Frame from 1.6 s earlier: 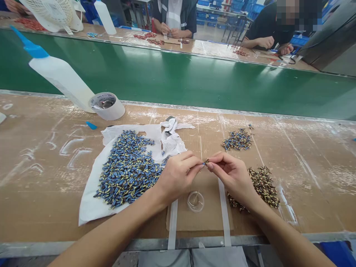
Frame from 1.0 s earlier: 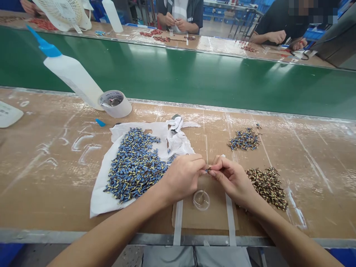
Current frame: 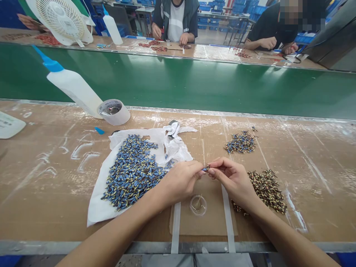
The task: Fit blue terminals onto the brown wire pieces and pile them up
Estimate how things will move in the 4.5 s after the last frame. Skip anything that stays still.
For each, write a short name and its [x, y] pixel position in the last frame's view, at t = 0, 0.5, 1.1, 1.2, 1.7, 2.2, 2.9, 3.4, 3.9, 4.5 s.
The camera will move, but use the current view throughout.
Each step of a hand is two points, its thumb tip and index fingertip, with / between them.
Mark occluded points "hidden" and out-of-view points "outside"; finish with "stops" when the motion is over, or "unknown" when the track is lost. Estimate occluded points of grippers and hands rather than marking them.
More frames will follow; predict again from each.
small blue terminal: [205, 170] [205, 170] [204, 172] [203, 173] [202, 171] [236, 144] hidden hidden hidden hidden
small brown wire piece: [208, 167] [207, 168] [206, 170] [206, 171] [204, 169] [238, 142] hidden hidden hidden hidden
small blue terminal: hidden hidden hidden hidden hidden hidden hidden [148, 148] [173, 150] [196, 166]
left hand: [202, 173]/[199, 180] [199, 173]/[199, 182] [194, 178]/[197, 181] [194, 178]/[197, 181] [195, 175]/[198, 179] [151, 146]/[150, 142] [144, 150]/[139, 153] [149, 154]/[149, 147] [175, 151]/[175, 152] [199, 159]/[197, 171]
right hand: [210, 170]/[209, 170] [208, 171]/[210, 175] [206, 171]/[210, 179] [206, 172]/[210, 179] [205, 170]/[206, 175] [239, 142]/[239, 139] [229, 151]/[226, 150] [225, 154]/[222, 154] [224, 156]/[220, 155] [213, 175]/[207, 174]

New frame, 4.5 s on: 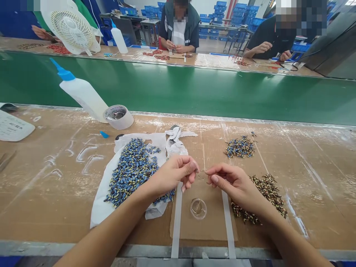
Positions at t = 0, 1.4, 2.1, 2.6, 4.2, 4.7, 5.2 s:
small blue terminal: [197, 170] [203, 176] [203, 175] [204, 173] [209, 176] hidden hidden
wooden toothpick: [199, 206] [199, 206] [198, 205] [199, 207] [214, 172] [212, 160] [214, 163]
left hand: [200, 163]/[198, 174] [202, 178]/[202, 184] [202, 177]/[201, 182] [202, 175]/[206, 179] [206, 179]/[208, 186] unknown
right hand: [213, 179]/[207, 177] [210, 175]/[211, 178] [199, 201]/[200, 203] [199, 206]/[199, 209] [218, 170]/[216, 169] [213, 162]/[212, 159] [217, 166]/[216, 166]

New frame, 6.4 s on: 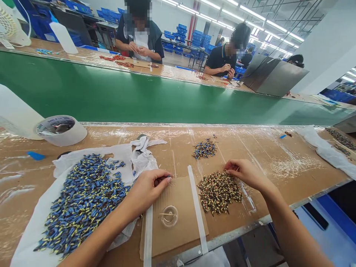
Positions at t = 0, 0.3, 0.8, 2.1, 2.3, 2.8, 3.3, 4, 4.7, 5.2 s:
small blue terminal: [171, 178] [171, 178] [171, 180] [171, 177] [171, 179] [171, 182] [173, 177] [174, 178] [173, 178] [211, 146]
small brown wire piece: hidden [224, 172] [225, 167] [174, 175] [174, 177] [173, 180] [175, 174] [176, 175] [175, 176] [211, 143]
left hand: [170, 180]/[173, 180] [170, 181]/[173, 181] [169, 182]/[176, 180] [168, 178]/[171, 180] [166, 179]/[170, 182] [166, 183]/[168, 191] [171, 181]/[174, 181] [170, 183]/[170, 193] [166, 184]/[171, 189] [124, 170]/[123, 169]
right hand: [229, 171]/[227, 172] [228, 171]/[224, 173] [226, 167]/[225, 168] [175, 178]/[176, 179] [175, 181]/[176, 182] [175, 184]/[177, 189] [175, 179]/[176, 180] [176, 179]/[177, 180] [176, 180]/[179, 181] [211, 147]/[212, 144]

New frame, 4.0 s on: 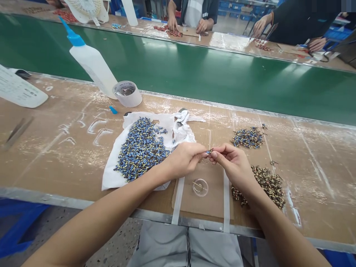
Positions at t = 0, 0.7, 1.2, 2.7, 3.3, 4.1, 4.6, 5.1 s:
small blue terminal: [209, 152] [207, 152] [257, 132] hidden hidden hidden hidden hidden
small brown wire piece: [212, 150] [210, 150] [258, 129] hidden hidden hidden hidden hidden
small blue terminal: hidden hidden hidden [187, 140] [187, 131] [188, 129] [195, 141] [198, 149]
left hand: [204, 155]/[202, 163] [200, 155]/[203, 160] [164, 133]/[164, 132] [187, 140]/[191, 138] [188, 134]/[187, 133] [189, 132]/[188, 131] [193, 142]/[195, 144] [197, 151]/[200, 152]
right hand: [211, 153]/[212, 155] [210, 154]/[212, 157] [257, 133]/[258, 131] [243, 139]/[240, 140] [310, 258]/[282, 251] unknown

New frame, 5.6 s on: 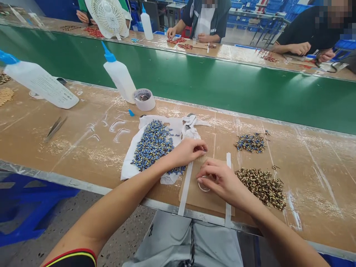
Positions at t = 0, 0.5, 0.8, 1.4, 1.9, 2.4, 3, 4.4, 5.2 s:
small blue terminal: [205, 151] [209, 153] [211, 156] [212, 158] [212, 158] [212, 158] [211, 161] [210, 158] [212, 155]
small brown wire piece: hidden hidden hidden hidden hidden hidden hidden [233, 157] [221, 154]
wooden toothpick: [201, 180] [208, 179] [218, 160] [218, 153] [217, 155] [216, 155] [214, 179] [206, 179] [206, 179]
left hand: [205, 153]/[207, 155] [207, 154]/[210, 155] [210, 158]/[212, 159] [213, 161]/[213, 162] [212, 161]/[213, 162] [212, 162]/[213, 163] [210, 162]/[214, 162] [211, 160]/[213, 160] [211, 157]/[212, 159]
right hand: [201, 180]/[200, 183] [209, 172]/[210, 177] [224, 154]/[222, 157] [225, 151]/[225, 150] [221, 154]/[222, 154] [220, 155]/[221, 155] [220, 175]/[220, 176] [239, 158]/[234, 159] [224, 156]/[217, 151]

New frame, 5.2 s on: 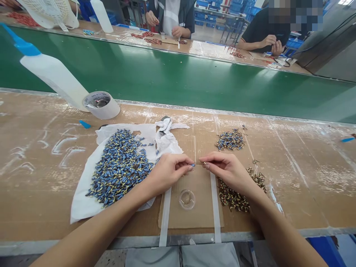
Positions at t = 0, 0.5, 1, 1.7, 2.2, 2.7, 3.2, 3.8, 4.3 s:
small blue terminal: [193, 165] [194, 163] [194, 165] [194, 171] [194, 172] [195, 164] [195, 164] [194, 169] [194, 164]
small brown wire piece: [202, 164] [198, 161] [198, 163] [197, 169] [196, 170] [198, 162] [198, 162] [196, 166] [197, 160]
left hand: [192, 168]/[193, 169] [192, 166]/[191, 168] [191, 165]/[193, 169] [190, 169]/[190, 177] [189, 172]/[190, 177] [193, 166]/[195, 168] [190, 165]/[194, 171] [185, 172]/[191, 177] [185, 164]/[185, 169]
right hand: [206, 165]/[197, 161] [201, 164]/[201, 164] [198, 168]/[200, 169] [198, 174]/[200, 177] [197, 173]/[200, 178] [198, 166]/[199, 167] [198, 165]/[200, 168] [195, 169]/[199, 175] [200, 164]/[201, 167]

